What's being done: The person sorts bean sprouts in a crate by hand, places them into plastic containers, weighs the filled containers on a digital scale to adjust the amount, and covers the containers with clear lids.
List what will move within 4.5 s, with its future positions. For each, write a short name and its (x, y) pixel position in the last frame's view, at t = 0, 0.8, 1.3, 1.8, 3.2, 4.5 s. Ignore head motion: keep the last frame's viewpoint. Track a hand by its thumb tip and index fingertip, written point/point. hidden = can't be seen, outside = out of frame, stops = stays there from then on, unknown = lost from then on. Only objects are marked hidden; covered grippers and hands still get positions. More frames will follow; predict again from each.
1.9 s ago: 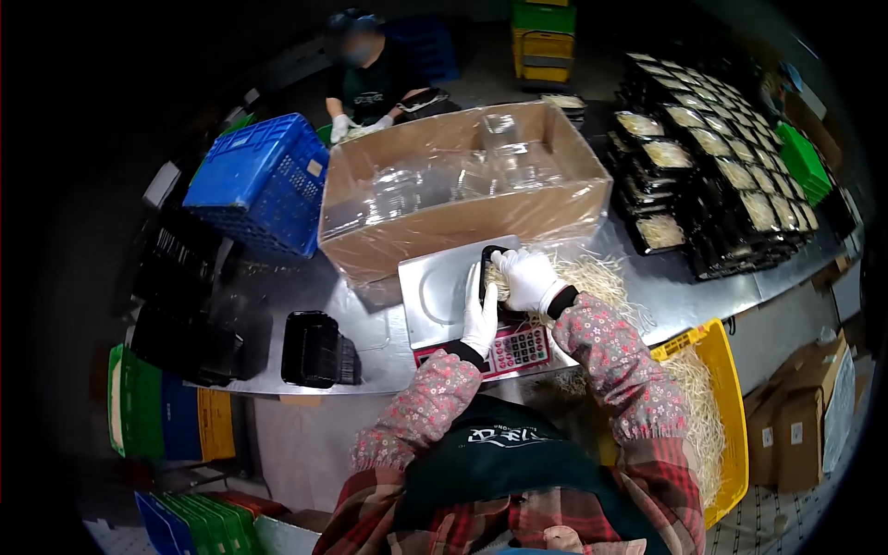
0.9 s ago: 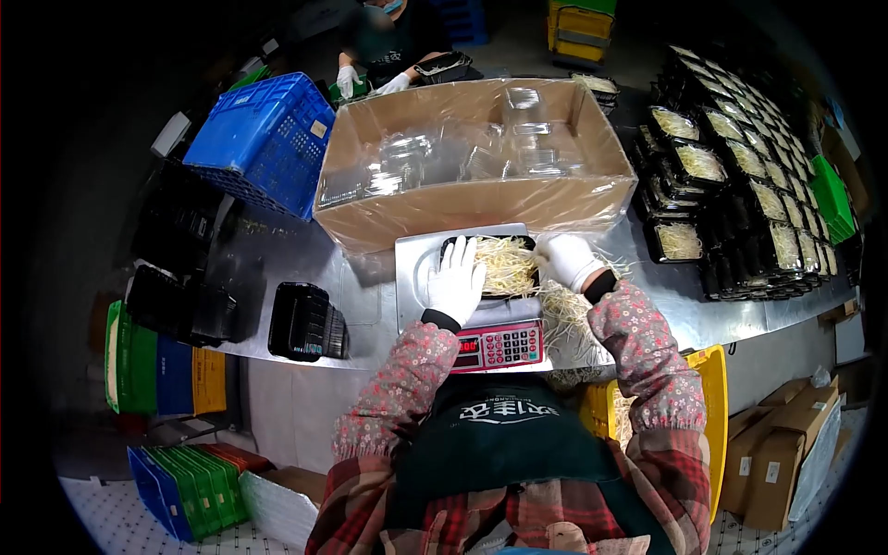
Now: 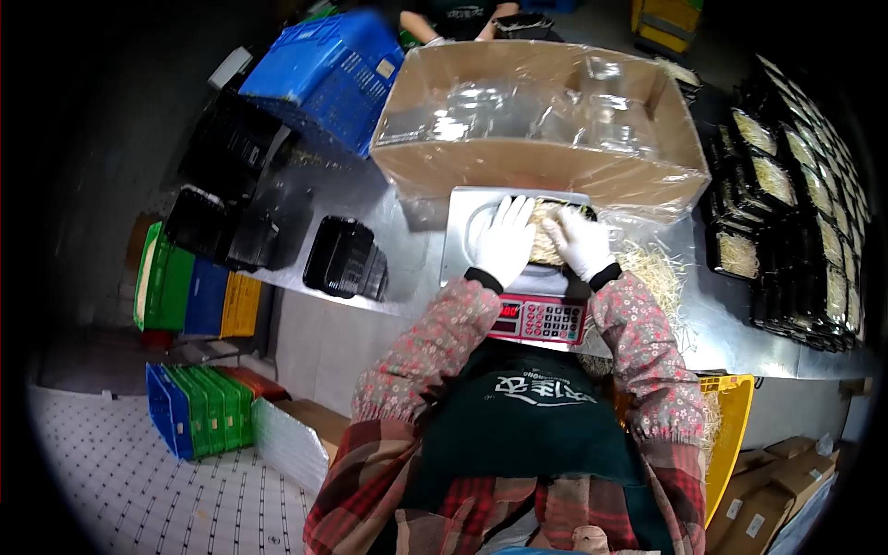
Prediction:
left hand: (530, 232)/(528, 202) (536, 222)/(533, 192) (552, 231)/(548, 211) (515, 234)/(501, 190) (537, 234)/(536, 190) (462, 142)/(492, 138)
right hand: (545, 225)/(553, 213) (554, 246)/(557, 176) (590, 235)/(593, 235) (647, 258)/(655, 247) (601, 229)/(594, 219) (596, 135)/(578, 119)

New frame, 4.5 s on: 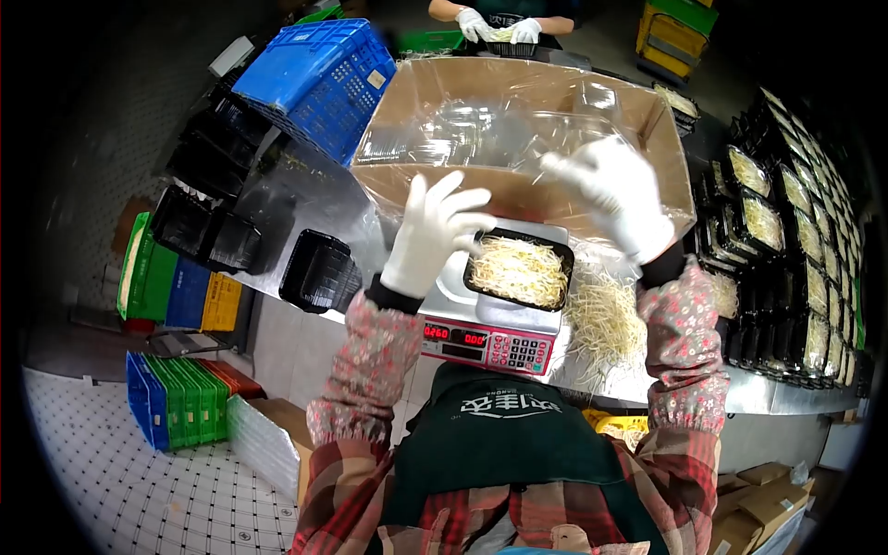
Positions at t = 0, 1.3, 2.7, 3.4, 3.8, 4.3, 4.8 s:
clear plastic lid: (524, 180) (522, 268) (398, 228) (497, 250) (487, 257) (520, 268) (520, 272)
left hand: (430, 185)/(465, 177) (483, 234)/(482, 224) (374, 219)/(385, 211) (472, 225)/(486, 222) (450, 231)/(460, 231) (489, 232)/(489, 229) (484, 241)/(484, 232)
right hand: (570, 186)/(551, 171) (575, 250)/(571, 244) (500, 266)/(505, 263) (584, 279)/(584, 278) (599, 284)/(610, 247) (564, 251)/(566, 248) (559, 249)/(559, 251)

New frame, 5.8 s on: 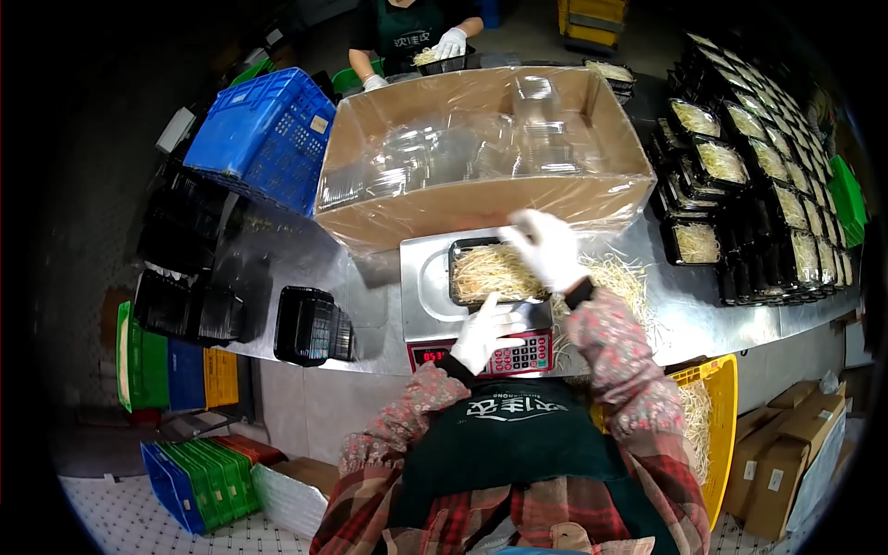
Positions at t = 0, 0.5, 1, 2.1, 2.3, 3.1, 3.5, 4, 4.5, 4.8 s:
black plastic tray filled with bean sprouts: (497, 272) (524, 279) (669, 281) hidden hidden (709, 234) stops
clear plastic lid: (497, 271) (524, 278) (670, 280) hidden hidden (710, 233) stops
empty black plastic tray: (302, 325) (302, 325) (302, 325) (289, 320) (288, 316) (607, 246) (632, 290) stops
left hand: (490, 296)/(511, 309) (493, 309)/(501, 308) (584, 340)/(597, 317) (313, 331)/(307, 338) (298, 330)/(294, 332) (572, 277)/(584, 269) (625, 339)/(653, 324) (624, 500)/(661, 495) (659, 502)/(676, 493) (651, 510)/(673, 497)
right hand: (502, 233)/(517, 222) (545, 262)/(543, 263) (692, 286)/(687, 285) (605, 236)/(602, 224) (455, 303)/(443, 278) (520, 375)/(545, 348) (608, 477)/(626, 468) (656, 508)/(682, 508) (657, 529)/(666, 522) (663, 506)/(676, 505)

